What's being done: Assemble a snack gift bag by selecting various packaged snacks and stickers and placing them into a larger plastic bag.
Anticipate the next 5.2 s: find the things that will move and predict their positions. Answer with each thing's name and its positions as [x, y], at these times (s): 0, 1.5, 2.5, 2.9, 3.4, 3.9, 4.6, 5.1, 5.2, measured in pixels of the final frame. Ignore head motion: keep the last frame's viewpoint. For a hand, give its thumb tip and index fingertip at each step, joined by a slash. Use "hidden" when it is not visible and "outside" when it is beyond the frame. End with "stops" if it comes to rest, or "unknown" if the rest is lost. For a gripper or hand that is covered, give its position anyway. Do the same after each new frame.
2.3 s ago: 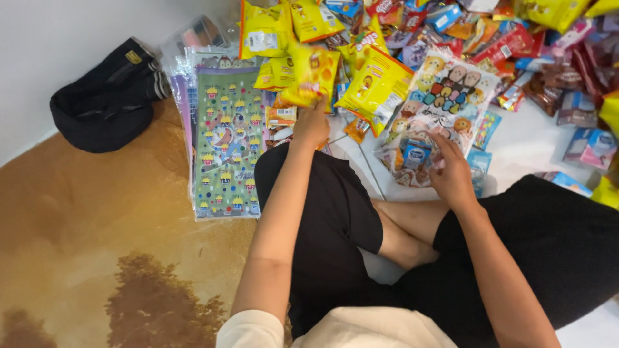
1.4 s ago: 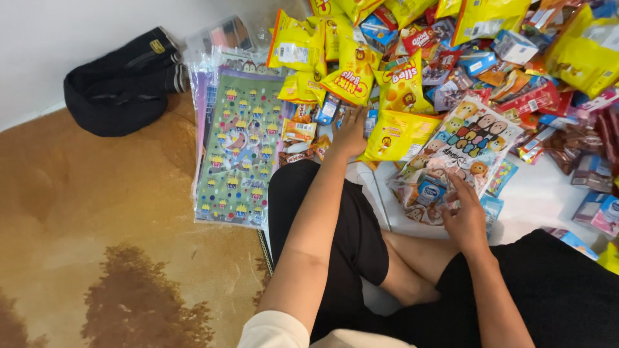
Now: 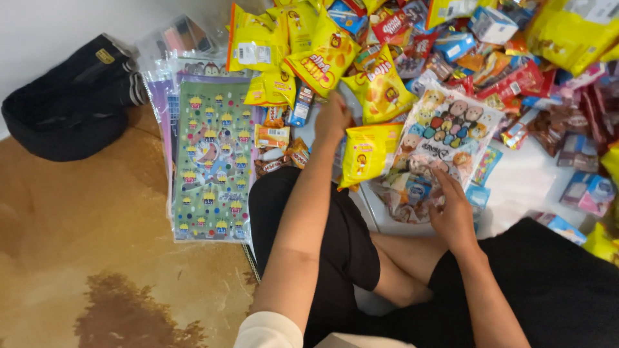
Disney cartoon gift bag: [440, 150] [456, 152] [442, 155] [433, 152] [432, 157] [425, 163] [427, 161] [423, 155] [422, 154]
red wafer packet: [511, 84] [511, 84] [511, 84] [511, 84] [518, 79] [532, 115] [427, 196] [431, 193] [432, 191]
small orange-brown snack packet: hidden [438, 198] [399, 202] stops
left hand: [348, 110]/[342, 102] [446, 181]/[443, 180] [384, 196]/[396, 189] [379, 198]/[391, 185] [388, 201]/[403, 177] [388, 195]/[402, 172] [385, 200]/[398, 180] stops
right hand: [433, 202]/[435, 167] [443, 203]/[450, 167] [451, 192]/[451, 192] [442, 198]/[449, 193] [502, 97]/[500, 102] [526, 121]/[538, 126] [434, 200]/[439, 200] [432, 201]/[447, 196] [432, 202]/[448, 194]

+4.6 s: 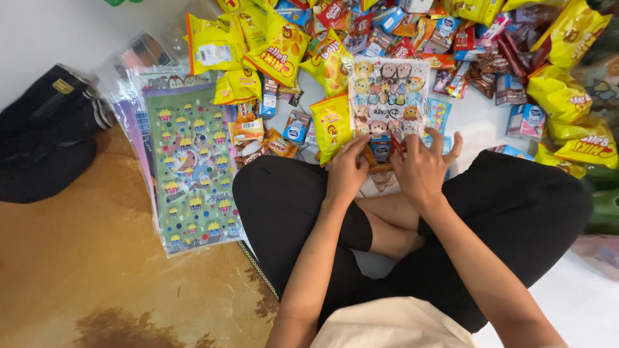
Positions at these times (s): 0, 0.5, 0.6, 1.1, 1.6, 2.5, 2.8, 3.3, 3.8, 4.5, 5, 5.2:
yellow Chiki Balls packet: [333, 126] [333, 126] [333, 126] [333, 126] [333, 126] [333, 126] [333, 126] [333, 126] [325, 103] [388, 135] [397, 147] [396, 145]
left hand: [362, 157]/[369, 137] [362, 157]/[370, 136] [363, 158]/[370, 137] [362, 156]/[370, 135] [361, 155]/[371, 136] [362, 156]/[374, 137] [362, 157]/[374, 138] [364, 138]/[357, 126] [339, 115]/[313, 115] [379, 146]/[377, 121] [374, 166]/[366, 135] [349, 150]/[356, 140]
right hand: [404, 149]/[408, 146] [403, 155]/[414, 146] [403, 157]/[415, 146] [416, 165]/[411, 136] [420, 158]/[416, 134] [426, 149]/[431, 137] [426, 147]/[430, 137] [407, 144]/[410, 137] [408, 146]/[408, 139] [419, 157]/[412, 141] [419, 153]/[419, 141] [419, 152]/[420, 141]

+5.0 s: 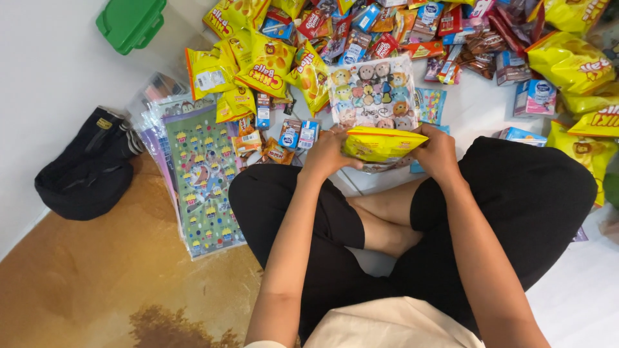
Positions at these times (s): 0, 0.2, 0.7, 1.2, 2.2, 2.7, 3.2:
Disney cartoon gift bag: [373, 102] [372, 100] [372, 89] [387, 132] [373, 125] outside outside
yellow Chiki Balls packet: [384, 144] [385, 142] [403, 120] [385, 130] hidden hidden hidden
left hand: [361, 165]/[352, 136] [339, 152]/[344, 141] [341, 138]/[342, 139] [316, 130]/[326, 133] [304, 115]/[287, 100] [292, 149]/[266, 126] [299, 149]/[274, 123]
right hand: [409, 147]/[408, 135] [410, 146]/[409, 135] [432, 128]/[432, 114] [464, 112]/[472, 108] [394, 131]/[406, 125] outside outside

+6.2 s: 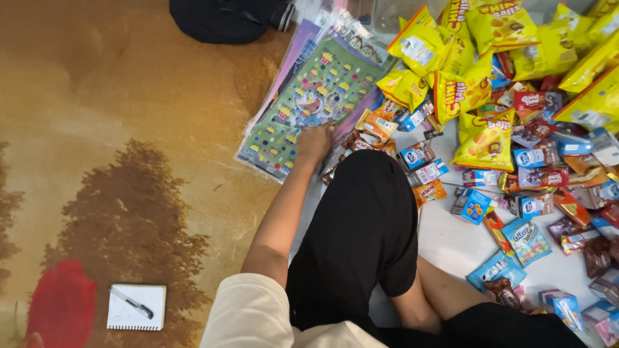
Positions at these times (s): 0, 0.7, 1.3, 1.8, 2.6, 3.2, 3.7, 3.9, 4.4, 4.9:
clear patterned plastic bag: [309, 108] [398, 100] [448, 211] [439, 186] [406, 210] stops
yellow Chiki Balls packet: [595, 102] [595, 102] [595, 102] [595, 102] [595, 102] [574, 127] [490, 200] [504, 223] stops
heap of assorted snack packets: [571, 58] [571, 58] [571, 58] [571, 58] outside outside [573, 129] outside outside outside
yellow Chiki Balls packet: hidden hidden outside outside outside outside [617, 235] stops
left hand: [331, 128]/[332, 127] [410, 142]/[446, 145] [475, 216]/[464, 216] [420, 193]/[441, 198] outside [594, 60]/[587, 53] [521, 118]/[515, 107] [528, 145]/[518, 115] [460, 242]/[474, 214] [466, 210]/[466, 208]

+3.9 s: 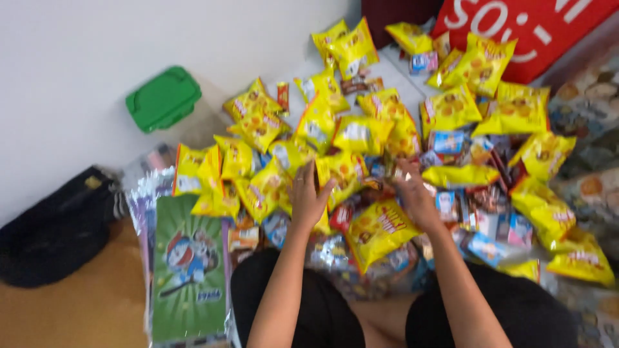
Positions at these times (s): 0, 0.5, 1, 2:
clear patterned plastic bag: [343, 263] [343, 263] [348, 252] [342, 199]
heap of assorted snack packets: [356, 159] [339, 232] stops
left hand: [333, 182]/[313, 163] [354, 294]/[341, 265] [338, 262]/[339, 260] [302, 217]/[304, 213]
right hand: [403, 184]/[403, 166] [402, 311]/[412, 288] [372, 277]/[383, 266] [370, 283]/[378, 288]

